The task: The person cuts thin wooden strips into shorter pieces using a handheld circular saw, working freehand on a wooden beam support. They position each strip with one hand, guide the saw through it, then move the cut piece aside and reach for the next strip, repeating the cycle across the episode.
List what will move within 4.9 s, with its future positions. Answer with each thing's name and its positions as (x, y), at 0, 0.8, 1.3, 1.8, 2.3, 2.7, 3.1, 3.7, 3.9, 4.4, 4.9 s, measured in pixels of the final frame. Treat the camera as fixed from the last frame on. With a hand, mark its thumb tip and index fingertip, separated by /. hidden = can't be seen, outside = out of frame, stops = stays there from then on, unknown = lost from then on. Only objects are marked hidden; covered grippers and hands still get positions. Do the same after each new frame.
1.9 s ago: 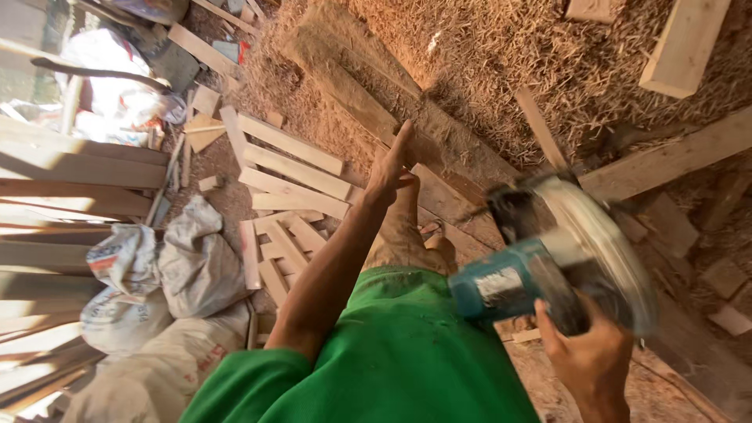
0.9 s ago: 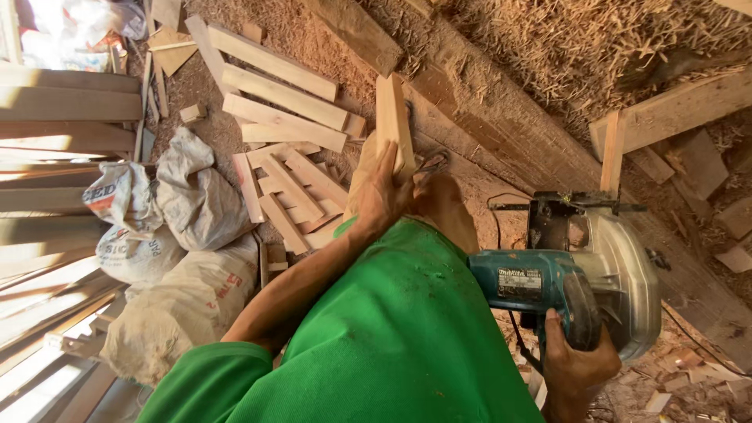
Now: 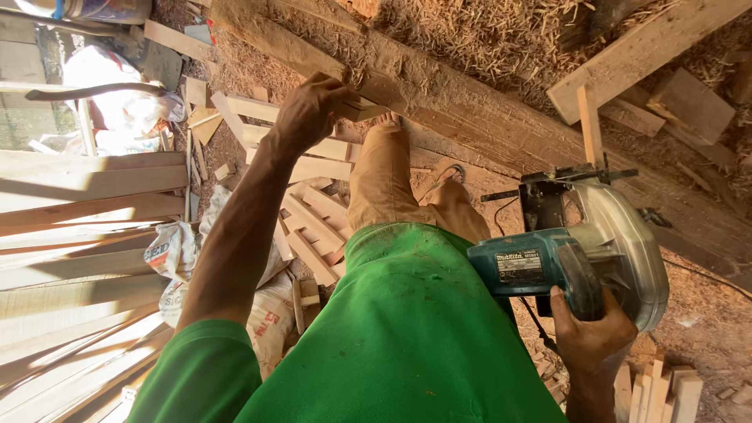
teal and silver circular saw: (576, 249) (405, 180) (388, 181) (383, 191) (371, 196) (362, 198) (356, 194) (351, 191) (350, 190) (348, 188) (342, 184)
short wooden board with slotted ends: (364, 110) (350, 97) stops
left hand: (349, 110)/(357, 100) (318, 138)/(319, 136) (327, 153)/(322, 153) (320, 158)/(317, 162) (303, 164)/(305, 166) (295, 164)/(299, 161) (289, 164)/(291, 164) (284, 160)/(286, 161) (283, 159)/(285, 162) (279, 157)/(281, 161) (273, 155)/(275, 161)
right hand: (560, 289)/(572, 284) (404, 244)/(402, 210) (374, 247)/(371, 213) (370, 271)/(369, 227) (355, 273)/(352, 233) (349, 263)/(344, 237) (340, 262)/(336, 230) (333, 254)/(327, 227) (335, 256)/(329, 230) (336, 257)/(327, 227) (327, 253)/(321, 223)

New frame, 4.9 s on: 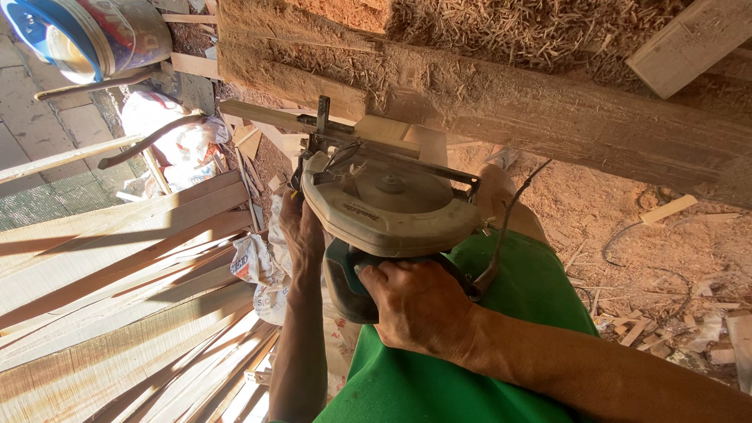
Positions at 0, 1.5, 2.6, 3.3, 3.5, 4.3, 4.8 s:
teal and silver circular saw: (385, 215) (360, 207) (476, 213) (645, 147) (628, 156) (641, 161) (635, 174)
short wooden board with slotted ends: (384, 129) (384, 129) (384, 129) (338, 165) (315, 187) (227, 198) (351, 145)
left hand: (310, 192)/(313, 194) (290, 187)/(293, 185) (317, 143)/(351, 128) (362, 180)/(345, 145) (340, 194)/(311, 155) (299, 179)/(259, 155) (399, 127)/(350, 121)
right hand: (383, 308)/(370, 278) (353, 296)/(342, 271) (500, 293)/(502, 249) (632, 199)/(654, 182) (606, 203)/(626, 197) (606, 213)/(625, 200) (593, 232)/(608, 214)

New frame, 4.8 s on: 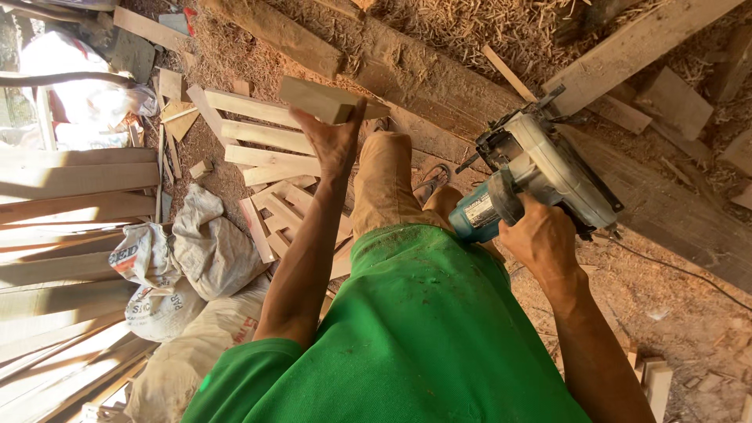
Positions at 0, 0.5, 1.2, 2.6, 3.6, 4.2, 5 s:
teal and silver circular saw: (535, 176) (531, 182) (469, 168) (370, 173) (350, 174) (341, 172) (329, 167)
short wooden board with slotted ends: (323, 100) (349, 97) (348, 89) stops
left hand: (365, 104)/(319, 92) (381, 101)/(327, 85) (343, 121)/(320, 103) (296, 144)/(299, 154) (276, 144)/(281, 151) (268, 142)/(272, 148) (256, 136)/(262, 141)
right hand: (503, 220)/(514, 208) (496, 229)/(508, 214) (462, 230)/(464, 207) (352, 256)/(354, 215) (339, 245)/(333, 212) (329, 243)/(321, 208) (316, 231)/(309, 202)

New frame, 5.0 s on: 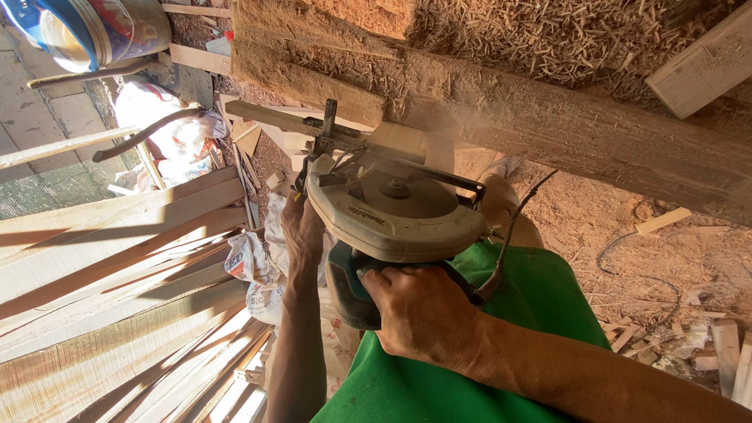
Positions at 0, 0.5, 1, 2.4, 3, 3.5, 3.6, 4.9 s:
teal and silver circular saw: (390, 220) (357, 207) (282, 236) (654, 269) (651, 264) (655, 271) (631, 259) (446, 222)
short wooden board with slotted ends: (398, 140) (398, 140) (398, 140) (428, 201) (427, 149) (407, 140) stops
left hand: (313, 191)/(320, 190) (287, 178)/(293, 180) (208, 237)/(211, 239) (436, 249)/(415, 216) (407, 141)/(429, 131) (380, 132)/(389, 118) (379, 127)/(390, 112) (365, 187)/(362, 192)
right hand: (388, 314)/(376, 286) (345, 299)/(341, 274) (326, 343)/(296, 299) (634, 316)/(654, 303) (627, 318)/(641, 306) (619, 323)/(634, 306) (595, 319)/(607, 295) (438, 324)/(436, 284)

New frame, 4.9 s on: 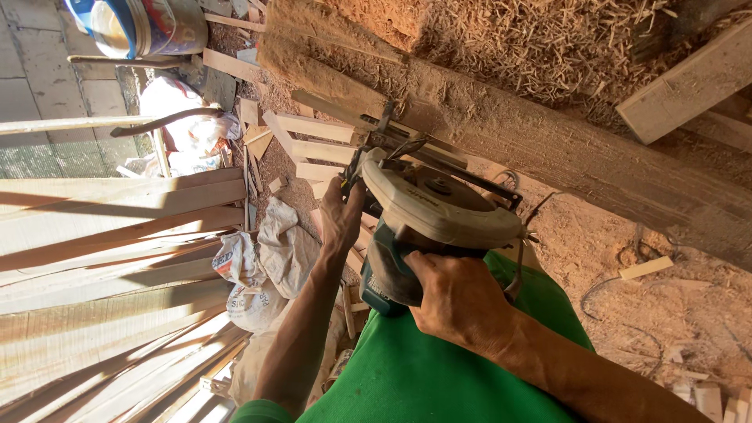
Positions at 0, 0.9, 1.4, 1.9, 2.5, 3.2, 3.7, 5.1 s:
teal and silver circular saw: (429, 217) (404, 224) (396, 219) (388, 218) (380, 218) (367, 213) (334, 194) (627, 205)
short wooden board with slotted ends: (397, 132) (397, 132) (397, 132) (397, 132) (397, 132) (397, 132) (397, 132) (411, 120)
left hand: (360, 180)/(356, 187) (336, 190)/(338, 189) (327, 186)/(330, 185) (322, 184)/(323, 192) (316, 182)/(318, 186) (306, 181)/(308, 174) (286, 170)/(283, 164) (429, 132)/(427, 126)
right hand: (408, 306)/(411, 267) (394, 304)/(390, 283) (383, 301)/(377, 276) (375, 297)/(369, 273) (368, 295)/(362, 271) (352, 285)/(349, 265) (314, 263)/(316, 248) (603, 242)/(622, 219)

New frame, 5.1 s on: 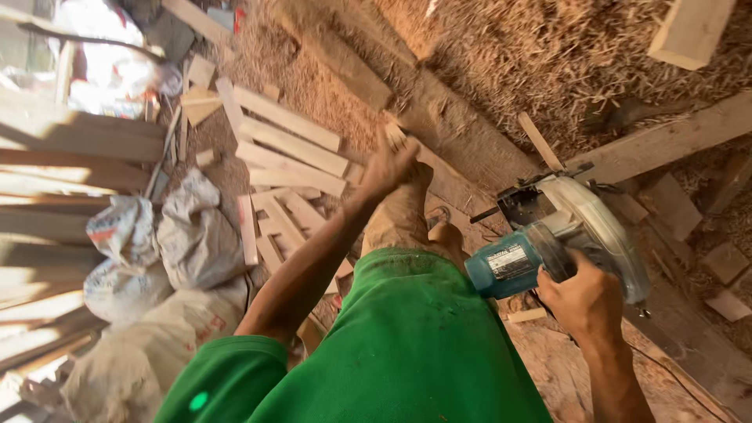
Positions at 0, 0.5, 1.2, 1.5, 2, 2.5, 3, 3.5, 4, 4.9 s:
teal and silver circular saw: (562, 241) (527, 249) (525, 240) (524, 242) (529, 257) (514, 278) (530, 261) (528, 249) (528, 249) (536, 250)
short wooden board with slotted ends: (395, 136) (405, 181) (379, 193) (326, 196) (325, 137) stops
pale wide wooden board: (693, 29) (693, 29) (693, 29) (693, 29) (693, 29) (693, 29) outside (166, 180) (333, 178) (391, 127)
left hand: (416, 149)/(412, 145) (445, 251)/(415, 209) (360, 229)/(352, 212) (304, 212)/(310, 207) (515, 122)/(497, 85) (691, 58)/(648, 77) (440, 45)/(428, 46) (134, 284)/(129, 298) (288, 205)/(289, 209) (385, 103)/(374, 121)
right hand: (541, 266)/(555, 251) (504, 282)/(515, 275) (507, 275)/(518, 268) (501, 277)/(514, 269) (483, 288)/(499, 270) (463, 299)/(467, 293) (481, 289)/(489, 275) (492, 278)/(509, 262) (493, 278)/(508, 263) (516, 277)/(530, 264)

